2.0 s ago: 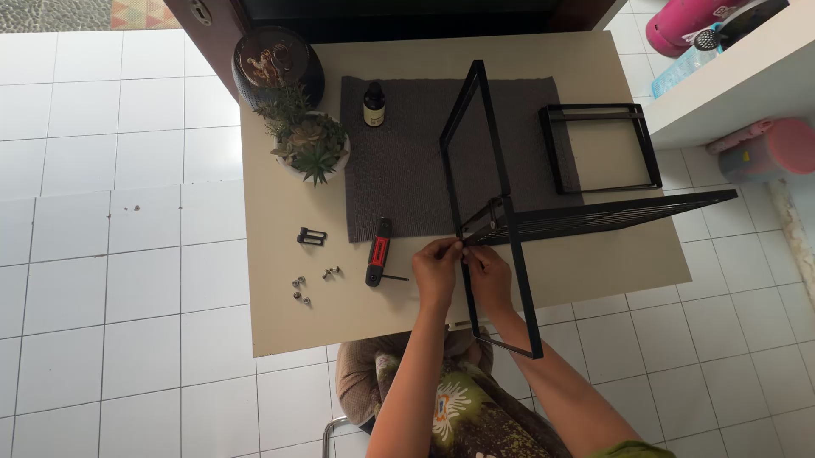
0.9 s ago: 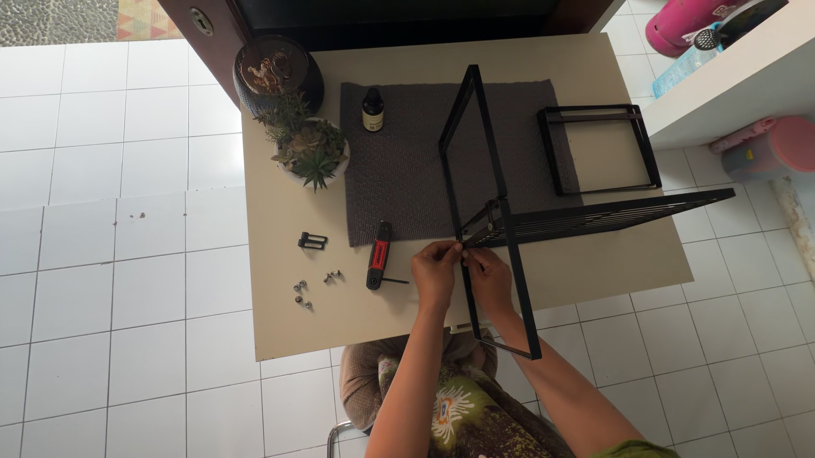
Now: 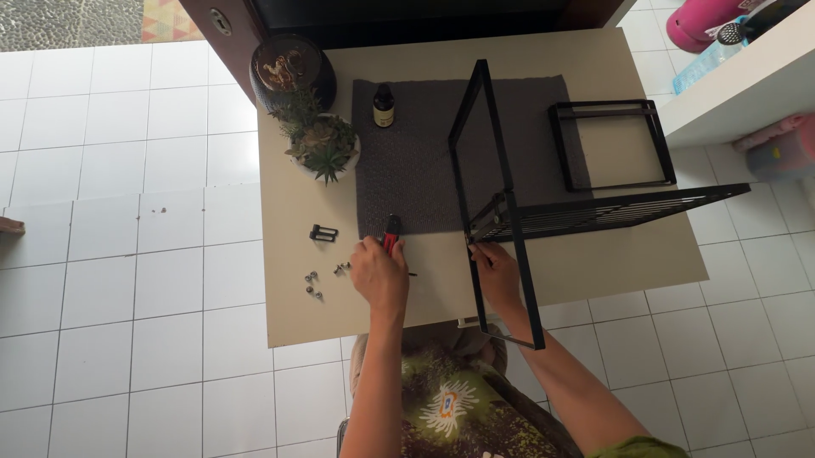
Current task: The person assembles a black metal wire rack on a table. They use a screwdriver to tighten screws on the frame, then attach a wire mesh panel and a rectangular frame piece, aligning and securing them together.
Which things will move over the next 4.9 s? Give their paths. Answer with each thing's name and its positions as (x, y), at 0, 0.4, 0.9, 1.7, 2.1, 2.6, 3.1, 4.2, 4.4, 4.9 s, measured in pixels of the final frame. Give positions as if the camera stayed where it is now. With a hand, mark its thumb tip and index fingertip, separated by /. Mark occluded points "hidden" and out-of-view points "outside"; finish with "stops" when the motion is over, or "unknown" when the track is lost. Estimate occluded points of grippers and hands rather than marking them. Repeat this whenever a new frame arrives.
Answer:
red and black folding screwdriver: (391, 239) (411, 247) (449, 245) (455, 251) (440, 260) (440, 266) (435, 267) (442, 260) (445, 256) (444, 229)
left hand: (400, 242)/(375, 245) (419, 246)/(389, 231) (453, 256)/(444, 227) (453, 261)/(452, 233) (453, 286)/(454, 267) (462, 281)/(433, 252) (455, 294)/(422, 253) (451, 276)/(440, 240) (439, 272)/(446, 242) (440, 256)/(461, 236)

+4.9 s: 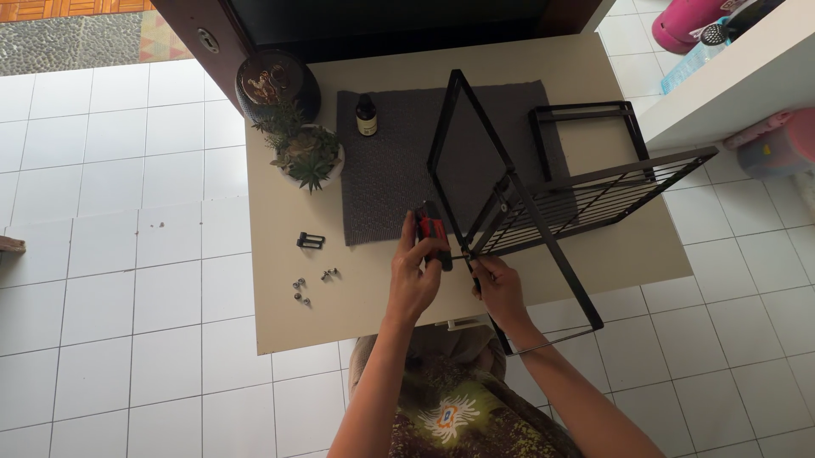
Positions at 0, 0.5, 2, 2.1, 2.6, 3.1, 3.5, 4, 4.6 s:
red and black folding screwdriver: (433, 235) (434, 244) (436, 269) (434, 262) (436, 239) (455, 276) (450, 283) (441, 280) (433, 272)
left hand: (429, 262)/(448, 242) (444, 260)/(411, 204) (431, 281)/(434, 252) (423, 271)/(433, 244) (441, 235)/(420, 199) (455, 304)/(476, 296) (447, 322)/(439, 277) (454, 312)/(431, 267) (436, 295)/(424, 258)

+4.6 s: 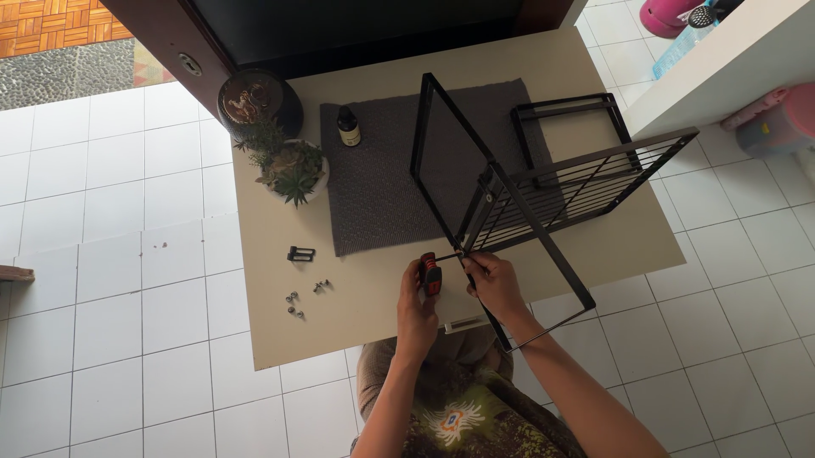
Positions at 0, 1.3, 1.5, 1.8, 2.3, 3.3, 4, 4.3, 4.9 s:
red and black folding screwdriver: (430, 275) (364, 267) (359, 268) (361, 267) (360, 258) stops
black rack frame with wire mesh panel: (522, 201) (512, 228) (514, 229) (517, 228) (520, 222) (480, 76) (472, 74) (469, 75) (469, 61)
left hand: (434, 298)/(420, 262) (379, 279)/(353, 260) (373, 279)/(350, 263) (372, 278)/(343, 264) (495, 203)/(467, 197) (431, 29)/(429, 50) (426, 24)/(421, 45) (423, 25)/(414, 43) (431, 50)/(417, 29)
right hand: (465, 261)/(457, 265) (451, 262)/(454, 260) (451, 265)/(449, 265) (500, 278)/(493, 268) (719, 173)/(699, 172) outside outside outside (439, 136)/(439, 146)

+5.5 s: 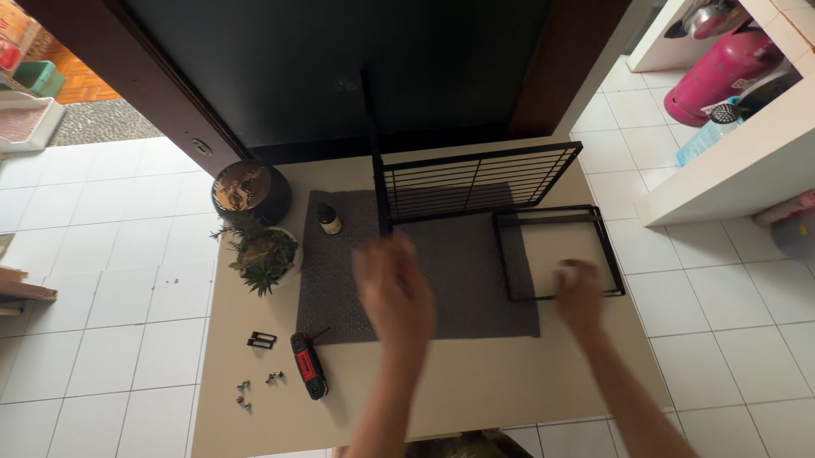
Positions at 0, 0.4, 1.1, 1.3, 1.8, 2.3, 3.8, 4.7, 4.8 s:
larger black rectangular frame piece: (558, 253) (564, 267) (519, 348) (474, 384) (468, 379) (466, 376) (470, 371) (473, 378) (482, 379)
smaller black rectangular frame piece: (558, 256) (564, 269) (519, 350) (474, 386) (469, 381) (467, 378) (471, 373) (474, 381) (483, 382)
left hand: (412, 250)/(409, 246) (535, 282)/(509, 274) (461, 374)/(452, 352) (420, 412)/(414, 401) (409, 396)/(402, 403) (403, 393)/(400, 397) (403, 385)/(400, 386) (417, 401)/(411, 405) (426, 424)/(416, 416)
right hand: (556, 273)/(562, 263) (609, 261)/(624, 260) (580, 356)/(586, 358) (535, 386)/(540, 389) (515, 365)/(528, 359) (515, 358)/(522, 357) (514, 343)/(521, 349) (522, 341)/(524, 341) (529, 340)/(528, 339)

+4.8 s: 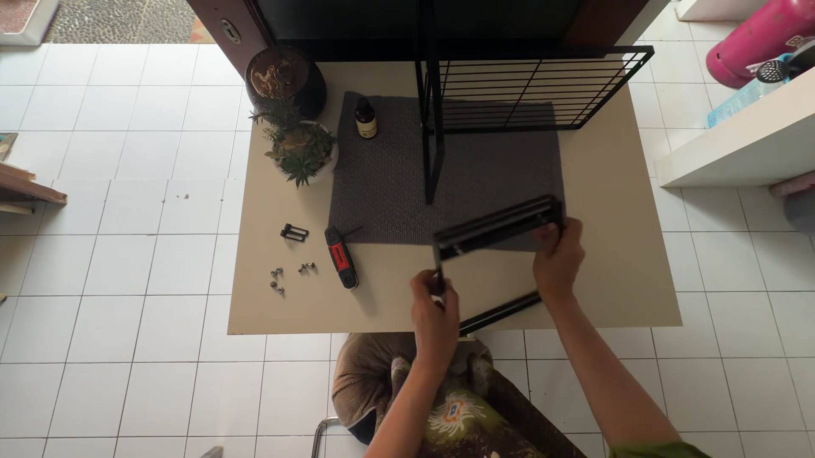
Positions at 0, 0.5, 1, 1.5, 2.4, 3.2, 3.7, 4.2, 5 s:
larger black rectangular frame piece: (498, 263) (524, 254) (486, 253) (481, 265) (517, 250) (508, 248) (494, 244) (470, 253) (417, 223)
smaller black rectangular frame piece: (498, 267) (524, 258) (485, 257) (481, 269) (509, 252) (500, 250) (487, 246) (463, 256) (465, 258)
left hand: (448, 284)/(439, 278) (461, 304)/(452, 287) (419, 274)/(406, 255) (416, 264)/(414, 257) (490, 328)/(486, 326) (494, 314)/(489, 327) (490, 322)/(489, 332) (466, 313)/(474, 322) (413, 322)/(413, 330)
right hand: (552, 225)/(551, 224) (575, 215)/(573, 213) (557, 229)/(559, 224) (548, 236)/(541, 228) (542, 191)/(531, 186) (535, 204)/(529, 184) (497, 248)/(485, 233) (476, 256)/(464, 243) (478, 247)/(457, 235)

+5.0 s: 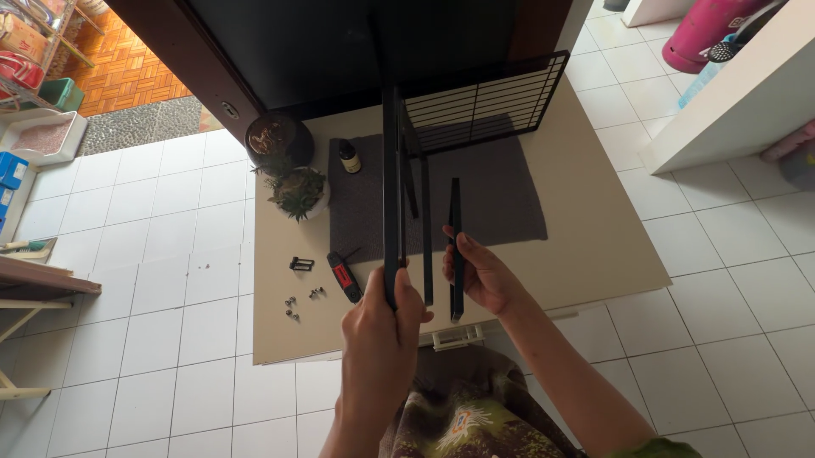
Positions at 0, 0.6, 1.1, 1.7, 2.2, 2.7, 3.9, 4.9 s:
larger black rectangular frame piece: (397, 204) (455, 196) (463, 199) (440, 209) (441, 217) (437, 218) (430, 217) (448, 208)
left hand: (406, 279)/(410, 292) (464, 272)/(460, 282) (477, 266)/(472, 244) (431, 284)/(443, 254) (462, 197)/(452, 193) (457, 192)/(459, 185) (454, 188)/(443, 196) (444, 179)/(450, 180)
right hand: (463, 235)/(446, 231) (469, 236)/(455, 247) (470, 240)/(458, 249) (466, 240)/(455, 243) stops

